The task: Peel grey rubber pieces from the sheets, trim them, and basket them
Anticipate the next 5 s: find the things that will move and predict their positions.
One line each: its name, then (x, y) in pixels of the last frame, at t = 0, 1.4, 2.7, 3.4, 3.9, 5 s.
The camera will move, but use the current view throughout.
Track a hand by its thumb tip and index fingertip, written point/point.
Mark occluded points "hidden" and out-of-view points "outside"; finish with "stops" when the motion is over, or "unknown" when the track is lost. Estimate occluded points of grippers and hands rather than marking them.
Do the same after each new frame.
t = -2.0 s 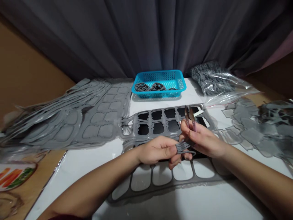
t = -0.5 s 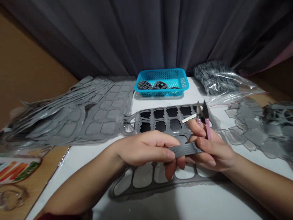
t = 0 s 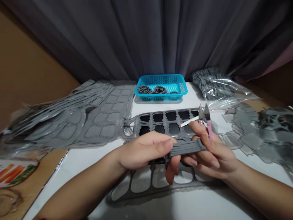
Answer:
bundle of grey rubber rings: (185, 148) (182, 154) (182, 150) (181, 151) (181, 152) (183, 156)
pink-handled thread snips: (206, 121) (217, 129) (199, 152) stops
left hand: (180, 143)/(177, 172) (177, 161)/(169, 177) (190, 166)/(183, 172) (182, 167)/(182, 175) (187, 169)/(185, 175) (188, 165)/(186, 177)
right hand: (201, 132)/(205, 140) (203, 145)/(207, 145) (202, 140)/(213, 157) (203, 143)/(213, 159) (203, 143)/(213, 160) (202, 141)/(210, 157)

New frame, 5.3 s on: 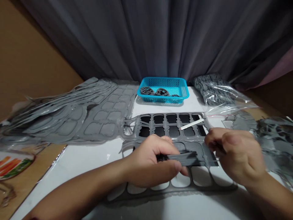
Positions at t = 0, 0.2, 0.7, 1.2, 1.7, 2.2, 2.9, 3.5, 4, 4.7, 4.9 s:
bundle of grey rubber rings: (183, 158) (187, 159) (191, 162) (192, 162) (192, 165) (193, 165) (190, 159) (192, 164) (194, 163) (187, 162) (185, 166)
pink-handled thread snips: (217, 147) (201, 146) (214, 135) (211, 143) (199, 148) (198, 149) (202, 136) (200, 136) (217, 138) (200, 144) (207, 150)
left hand: (186, 167)/(185, 180) (185, 166)/(180, 177) (190, 159)/(190, 180) (187, 157)/(184, 174) (190, 159)/(185, 175) (193, 161)/(188, 178) (191, 156)/(195, 174) (194, 161)/(194, 180) (189, 163)/(182, 180) (186, 164)/(178, 178) (186, 166)/(184, 181)
right hand: (229, 134)/(214, 157) (219, 157)/(200, 159) (202, 160)/(209, 156) (239, 148)/(208, 153) (207, 139)/(208, 154) (205, 140)/(208, 156) (197, 147)/(196, 152) (196, 162)/(200, 152) (205, 162)/(215, 157) (189, 176)/(200, 158) (186, 168)/(206, 162)

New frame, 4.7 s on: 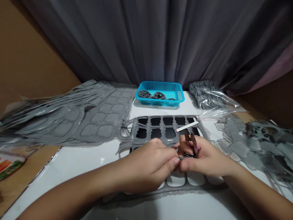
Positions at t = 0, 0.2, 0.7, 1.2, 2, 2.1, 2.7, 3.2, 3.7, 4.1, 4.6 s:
bundle of grey rubber rings: (181, 159) (179, 162) (178, 162) (185, 162) (185, 159) (186, 160) (188, 164) (176, 172) (183, 157) (181, 157) (192, 158)
pink-handled thread snips: (192, 142) (198, 147) (191, 146) (205, 136) (222, 132) (223, 133) (244, 141) (192, 136) (186, 131) (187, 130) (228, 128)
left hand: (180, 161)/(172, 174) (180, 162)/(179, 177) (180, 158)/(165, 171) (186, 158)/(168, 177) (180, 159)/(173, 184) (180, 159)/(173, 184) (182, 167)/(173, 189) (168, 151)/(198, 179) (145, 121)/(196, 150) (153, 121)/(194, 153) (179, 158)/(172, 173)
right hand: (182, 170)/(192, 156) (180, 164)/(197, 158) (181, 162)/(191, 160) (193, 160)/(202, 158) (201, 152)/(215, 150) (201, 152)/(216, 150) (210, 162)/(228, 157) (187, 158)/(191, 150) (182, 148)/(180, 150) (187, 148)/(187, 147) (216, 152)/(221, 145)

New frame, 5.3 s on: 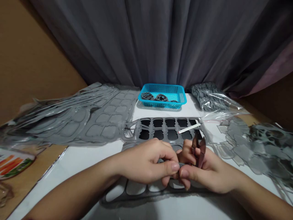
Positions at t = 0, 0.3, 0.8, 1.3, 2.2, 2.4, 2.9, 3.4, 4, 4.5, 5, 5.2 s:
bundle of grey rubber rings: (180, 167) (185, 163) (188, 171) (183, 163) (182, 156) (185, 156) (185, 159) (184, 159) (184, 159) (185, 156) stops
pink-handled thread snips: (199, 152) (217, 141) (233, 144) (224, 144) (203, 159) (197, 155) (193, 151) (192, 152) (196, 153) (195, 153) stops
left hand: (181, 168)/(171, 183) (183, 163)/(174, 179) (176, 176)/(175, 191) (174, 162)/(173, 182) (175, 150)/(174, 165) (177, 153)/(175, 168) (179, 156)/(177, 172) (181, 156)/(179, 173) (180, 156)/(180, 172) (180, 156)/(179, 170) (181, 156)/(179, 172) (181, 156)/(182, 172)
right hand: (181, 170)/(192, 164) (197, 163)/(208, 156) (211, 168)/(221, 162) (200, 161)/(213, 158) (214, 156)/(206, 164) (201, 144)/(205, 161) (199, 142)/(204, 159) (197, 143)/(202, 158) (203, 143)/(206, 159) (200, 142)/(208, 160) (199, 143)/(205, 160) (198, 143)/(206, 159)

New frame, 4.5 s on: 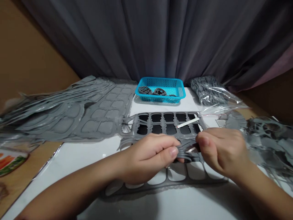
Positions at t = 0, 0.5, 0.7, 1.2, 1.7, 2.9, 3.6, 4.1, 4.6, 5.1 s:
bundle of grey rubber rings: (185, 152) (185, 151) (185, 151) (185, 150) (185, 149) (186, 144) (186, 147) (179, 153) (182, 162) (185, 169)
pink-handled thread snips: (194, 147) (193, 147) (193, 147) (194, 146) (193, 148) (195, 144) (204, 142) (206, 129) (215, 135) (226, 140)
left hand: (179, 151)/(178, 166) (180, 151)/(179, 167) (181, 152)/(181, 167) (179, 149)/(180, 163) (180, 150)/(181, 163) (179, 147)/(179, 160) (180, 147)/(181, 159) (173, 131)/(188, 167) (170, 136)/(185, 177) (179, 146)/(180, 192)
right hand: (201, 137)/(208, 155) (199, 138)/(204, 154) (198, 137)/(205, 153) (202, 136)/(207, 153) (198, 138)/(205, 153) (200, 138)/(206, 154) (210, 135)/(211, 152) (223, 142)/(200, 139) (206, 162)/(212, 152) (208, 162)/(218, 157)

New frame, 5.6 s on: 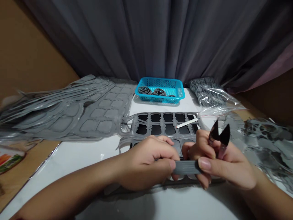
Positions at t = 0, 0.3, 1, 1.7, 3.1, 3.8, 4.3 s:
bundle of grey rubber rings: (186, 167) (185, 166) (187, 166) (184, 152) (183, 156) stops
pink-handled thread snips: (218, 142) (221, 141) (220, 139) (210, 129) (192, 149) (190, 150) (193, 149)
left hand: (179, 165)/(173, 184) (172, 167)/(174, 184) (178, 163)/(175, 185) (170, 146)/(174, 166) (184, 151)/(178, 169) (183, 155)/(177, 173) (184, 156)/(178, 173)
right hand: (201, 164)/(213, 160) (202, 162)/(214, 158) (203, 160)/(214, 156) (201, 144)/(208, 144) (197, 140)/(204, 158) (195, 142)/(205, 162) (200, 139)/(203, 158)

